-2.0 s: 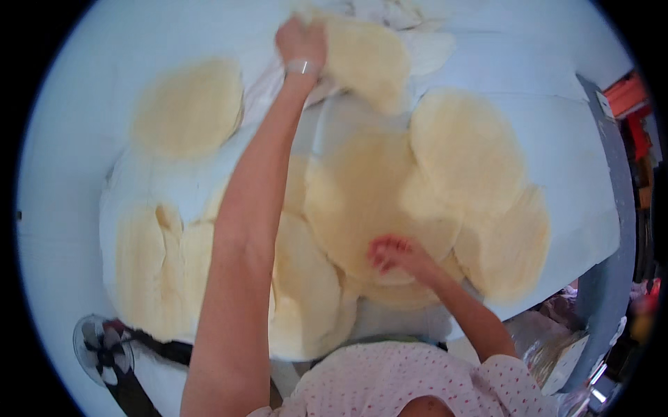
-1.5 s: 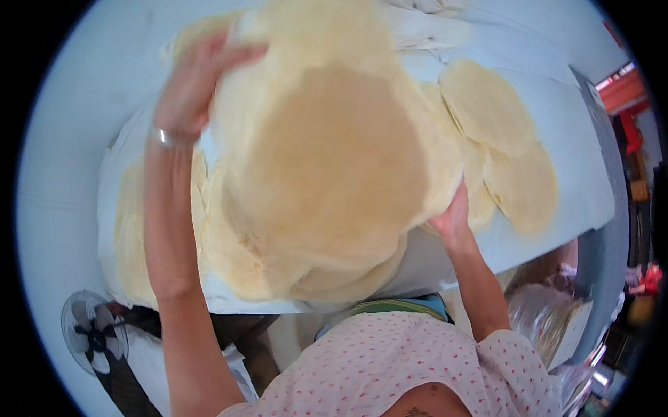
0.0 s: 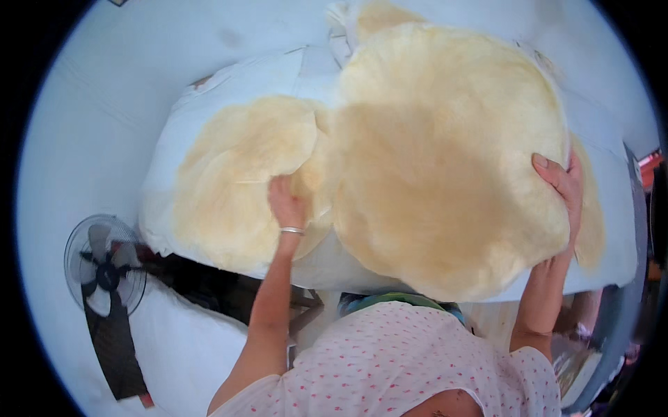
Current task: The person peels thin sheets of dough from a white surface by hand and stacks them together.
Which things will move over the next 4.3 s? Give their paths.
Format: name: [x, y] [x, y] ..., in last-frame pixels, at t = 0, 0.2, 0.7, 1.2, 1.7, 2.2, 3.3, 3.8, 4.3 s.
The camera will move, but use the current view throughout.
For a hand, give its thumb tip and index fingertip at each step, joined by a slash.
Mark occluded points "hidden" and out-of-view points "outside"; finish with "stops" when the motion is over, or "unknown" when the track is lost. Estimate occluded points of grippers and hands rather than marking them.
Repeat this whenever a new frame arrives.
thin stack of round dough sheets: [449, 162] [385, 179] [384, 195] [388, 210] [390, 223] [388, 220] [414, 218] [409, 213] [403, 214]
round dough sheet: hidden hidden hidden hidden hidden hidden [327, 165] [190, 101] [266, 147]
left hand: [294, 196]/[288, 179] [262, 185]/[255, 168] [343, 184]/[335, 168] [273, 161]/[274, 159] [429, 261]/[427, 236] [415, 243]/[417, 239] [265, 119]/[268, 124] [159, 71]/[160, 67] [409, 210]/[408, 200]
right hand: [539, 156]/[533, 122] [468, 189]/[479, 167] [424, 220]/[441, 201] [496, 207]/[465, 195] [437, 248]/[442, 220] [428, 249]/[435, 219] [461, 228]/[461, 215] [471, 250]/[469, 241] [446, 248]/[449, 239]

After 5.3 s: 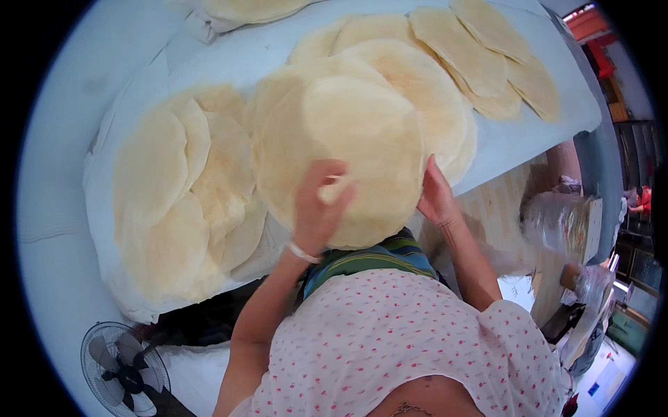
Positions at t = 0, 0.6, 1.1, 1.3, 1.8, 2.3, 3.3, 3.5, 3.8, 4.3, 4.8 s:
thin stack of round dough sheets: [342, 162] [338, 160] [345, 165] [367, 169] [349, 161] [332, 155] [304, 153] [177, 160] [74, 212] [216, 199] [216, 199]
round dough sheet: hidden [332, 152] [323, 159] [262, 157] [96, 213] [162, 216] [162, 216] [162, 216] hidden hidden hidden
round dough sheet: hidden hidden hidden hidden hidden hidden [79, 209] [86, 188] [136, 212] [127, 202] [127, 202]
thin stack of round dough sheets: hidden hidden hidden hidden hidden hidden hidden hidden hidden [319, 134] [334, 137]
left hand: [350, 181]/[345, 167] [365, 163]/[358, 160] [356, 160]/[348, 154] [225, 121]/[229, 126] [61, 226]/[60, 224] [375, 160]/[357, 120] [41, 220]/[45, 218] [109, 196]/[105, 192] [160, 206]/[158, 201] [140, 232]/[138, 227] [305, 198]/[299, 188]
right hand: [433, 155]/[403, 149] [392, 172]/[401, 147] [402, 177]/[408, 155] [423, 170]/[425, 151] [426, 165]/[423, 151] [400, 160]/[389, 150] [382, 104]/[380, 82] [230, 92]/[236, 57] [69, 151]/[63, 108] [333, 129]/[336, 107] [393, 108]/[402, 112]

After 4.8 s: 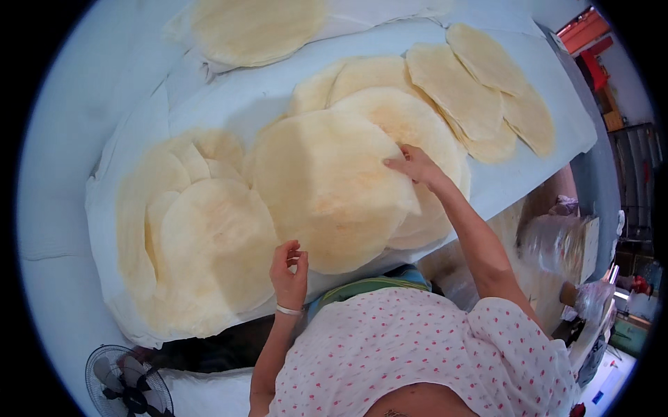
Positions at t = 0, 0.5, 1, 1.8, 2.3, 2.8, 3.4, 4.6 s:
thin stack of round dough sheets: [332, 190] [328, 197] [324, 193] [339, 194] [340, 192] [325, 187] [346, 168] [264, 239]
round dough sheet: hidden hidden hidden [137, 219] [164, 231] [164, 231] hidden hidden
round dough sheet: hidden hidden hidden hidden hidden [306, 192] [162, 228] [139, 306]
left hand: [304, 253]/[299, 244] [341, 243]/[331, 225] [376, 233]/[358, 207] [86, 250]/[87, 244] [234, 219]/[214, 202] [364, 208]/[361, 207] [136, 269]/[138, 271] [226, 318]/[220, 306]
right hand: [389, 161]/[398, 163] [381, 178]/[382, 151] [395, 195]/[380, 172] [406, 192]/[406, 173] [397, 227]/[401, 178] [405, 193]/[405, 183] [405, 117]/[402, 98] [260, 197]/[263, 172]

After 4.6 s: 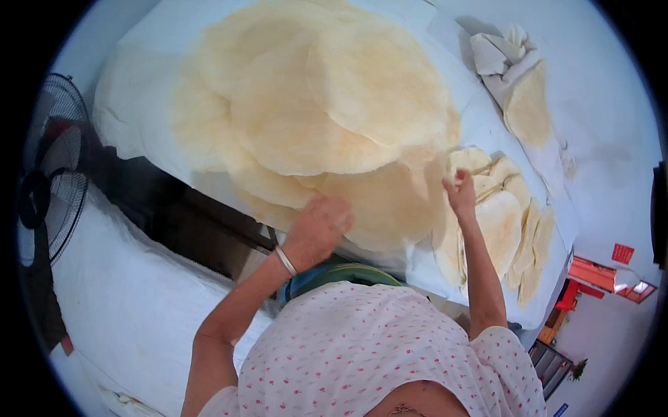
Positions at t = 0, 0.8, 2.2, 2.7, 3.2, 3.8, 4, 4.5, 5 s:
large pile of dough sheets: [318, 120] [318, 120] [307, 64] [333, 71] [289, 105] [303, 93] [293, 76] outside [360, 127]
left hand: [339, 233]/[355, 219] [498, 251]/[515, 233] [328, 160]/[300, 127] [243, 80]/[251, 69] [244, 162]/[263, 149] [278, 144]/[272, 125] [273, 117]/[276, 103] unknown
right hand: [444, 179]/[459, 170] [590, 176]/[591, 177] [274, 144]/[282, 142] [303, 137]/[307, 132] [351, 27]/[348, 27] [288, 56]/[317, 42] [298, 36]/[333, 20] unknown

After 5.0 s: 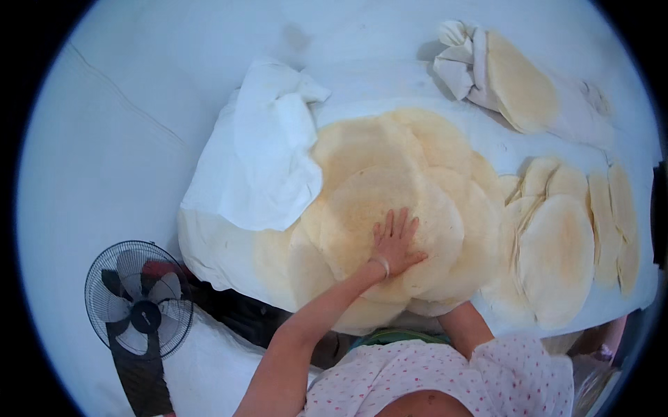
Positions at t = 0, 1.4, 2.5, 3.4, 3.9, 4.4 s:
large pile of dough sheets: [386, 219] [371, 215] [397, 216] stops
white cloth: [261, 146] [242, 159] [267, 149] stops
thin stack of round dough sheets: [556, 261] [556, 261] [556, 261] [577, 274] [570, 279] [608, 249]
left hand: [424, 250]/[415, 217] [189, 210]/[183, 215] [509, 254]/[498, 246] [559, 266]/[562, 244] [531, 262]/[524, 241] [521, 243]/[529, 230]
right hand: [423, 226]/[405, 221] [456, 270]/[442, 263] [586, 277]/[589, 269] [584, 229]/[583, 208] [588, 230]/[586, 226] unknown

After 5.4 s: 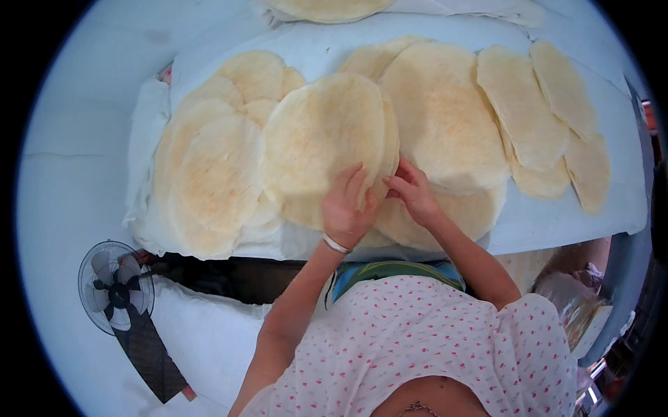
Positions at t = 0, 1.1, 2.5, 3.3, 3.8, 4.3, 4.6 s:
thin stack of round dough sheets: [329, 151] [353, 146] [250, 119] [218, 138] [218, 138] hidden hidden
round dough sheet: [322, 148] [209, 170] hidden hidden hidden hidden hidden
thin stack of round dough sheets: hidden hidden hidden [356, 143] [375, 147] [165, 154] [358, 178]
left hand: [368, 189]/[364, 171] [376, 158]/[370, 135] [203, 176]/[211, 169] [349, 140]/[341, 133] [358, 115]/[355, 113] [148, 53]/[163, 18] [423, 90]/[445, 75]
right hand: [387, 175]/[382, 157] [428, 153]/[416, 150] [175, 98]/[178, 88] [416, 228]/[414, 230] [425, 215]/[428, 194] [456, 131]/[445, 101] [420, 156]/[397, 156]

